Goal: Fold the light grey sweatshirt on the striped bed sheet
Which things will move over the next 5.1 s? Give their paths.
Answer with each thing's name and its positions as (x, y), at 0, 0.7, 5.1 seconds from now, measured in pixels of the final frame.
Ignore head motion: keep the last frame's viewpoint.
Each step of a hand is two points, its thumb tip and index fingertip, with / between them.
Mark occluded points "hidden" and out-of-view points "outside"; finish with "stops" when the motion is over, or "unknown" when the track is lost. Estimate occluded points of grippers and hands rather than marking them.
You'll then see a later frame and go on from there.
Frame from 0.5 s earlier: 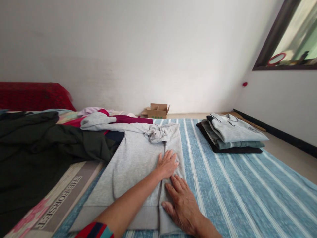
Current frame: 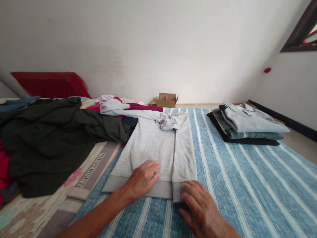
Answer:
light grey sweatshirt: (156, 149) (155, 152) (154, 140)
left hand: (158, 173)/(161, 170) (140, 191)/(153, 186) (187, 121)/(188, 123)
right hand: (185, 206)/(181, 198) (184, 202)/(177, 190) unknown

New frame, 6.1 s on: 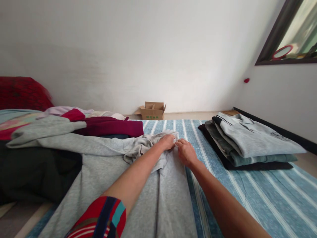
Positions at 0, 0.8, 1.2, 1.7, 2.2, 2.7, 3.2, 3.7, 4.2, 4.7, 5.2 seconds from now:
left hand: (175, 144)/(176, 142) (169, 139)/(168, 137) (170, 141)/(167, 138) (170, 139)/(172, 137) (175, 144)/(177, 144) (177, 141)/(178, 139) (177, 141)/(177, 142) (174, 139)/(174, 137) (174, 139)/(173, 136) (172, 139)/(172, 129) (174, 137)/(171, 139)
right hand: (180, 148)/(175, 148) (176, 149)/(175, 145) (175, 150)/(175, 145) (174, 150)/(176, 145) (175, 149)/(176, 146) (177, 149)/(178, 148) (178, 149)/(180, 149) (180, 141)/(180, 142) (177, 138)/(178, 139) (177, 140)/(176, 138) (176, 139)/(176, 136)

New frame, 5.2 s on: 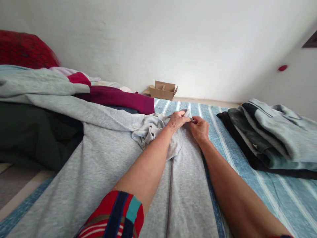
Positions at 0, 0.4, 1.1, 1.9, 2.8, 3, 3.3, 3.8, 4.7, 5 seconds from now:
left hand: (189, 119)/(185, 121) (192, 122)/(190, 120) (192, 115)/(189, 114) (187, 111)/(184, 116) (191, 123)/(189, 120) (190, 116)/(187, 118) (189, 110)/(186, 116) (193, 120)/(191, 117) (190, 118)/(187, 116) (188, 112)/(186, 113)
right hand: (190, 122)/(190, 119) (189, 123)/(189, 118) (186, 125)/(192, 130) (186, 125)/(190, 130) (186, 126)/(189, 130) (186, 126)/(190, 130) (186, 126)/(190, 131) (185, 127)/(191, 131) (187, 122)/(192, 130) (188, 122)/(193, 130)

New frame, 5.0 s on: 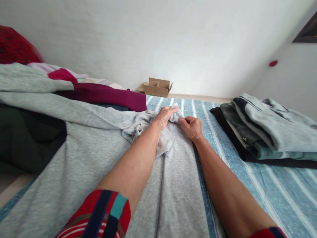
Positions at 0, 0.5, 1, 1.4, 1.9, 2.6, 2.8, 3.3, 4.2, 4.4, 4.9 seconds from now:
left hand: (180, 109)/(178, 110) (181, 109)/(179, 111) (181, 108)/(178, 111) (180, 108)/(178, 109) (183, 113)/(180, 112) (181, 111)/(181, 101) (181, 113)/(184, 100) (179, 113)/(185, 100) (185, 123)/(184, 122) (188, 125)/(185, 121) (191, 130)/(186, 119)
right hand: (180, 119)/(185, 127) (182, 117)/(186, 125) (182, 115)/(183, 122) (181, 116)/(182, 118) (182, 117)/(182, 120) (186, 115)/(186, 119) (186, 115)/(186, 118) (185, 111)/(186, 118) (188, 116)/(187, 117) (188, 115)/(188, 115) (186, 118)/(185, 115)

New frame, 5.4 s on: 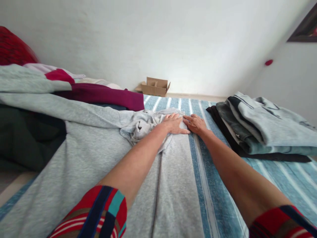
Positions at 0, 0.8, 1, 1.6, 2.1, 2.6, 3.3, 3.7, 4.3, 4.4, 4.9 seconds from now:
light grey sweatshirt: (125, 157) (128, 164) (128, 166) (125, 177) (123, 181) (125, 174) (126, 175) (124, 180) (118, 188) (118, 188) (118, 193)
left hand: (189, 133)/(183, 118) (189, 149)/(182, 135) (189, 153)/(184, 143) (186, 172)/(187, 165) (176, 172)/(176, 166) (162, 160)/(166, 149) (165, 164)/(169, 156) (166, 168)/(166, 163) (174, 206)/(176, 181) (173, 217)/(176, 188) (166, 181)/(166, 182)
right hand: (184, 120)/(183, 117) (182, 132)/(182, 128) (181, 135)/(180, 130) (183, 146)/(178, 142) (185, 150)/(179, 147) (183, 153)/(178, 147) (182, 159)/(178, 152) (183, 170)/(180, 154) (184, 203)/(181, 177) (184, 206)/(182, 179) (185, 206)/(183, 180)

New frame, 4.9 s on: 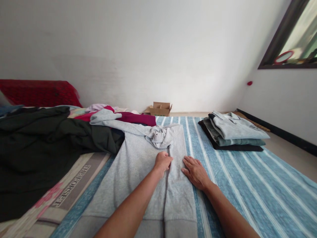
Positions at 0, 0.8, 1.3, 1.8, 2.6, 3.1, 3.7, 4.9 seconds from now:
left hand: (172, 159)/(172, 159) (176, 159)/(172, 158) (177, 162)/(174, 159) (178, 165)/(176, 162) (179, 165)/(177, 161) (181, 164)/(178, 160) (181, 164)/(178, 162) (181, 183)/(180, 179)
right hand: (182, 169)/(181, 161) (185, 167)/(182, 161) (186, 168)/(183, 161) (185, 168)/(183, 162) (186, 167)/(182, 165) (185, 169)/(182, 167) stops

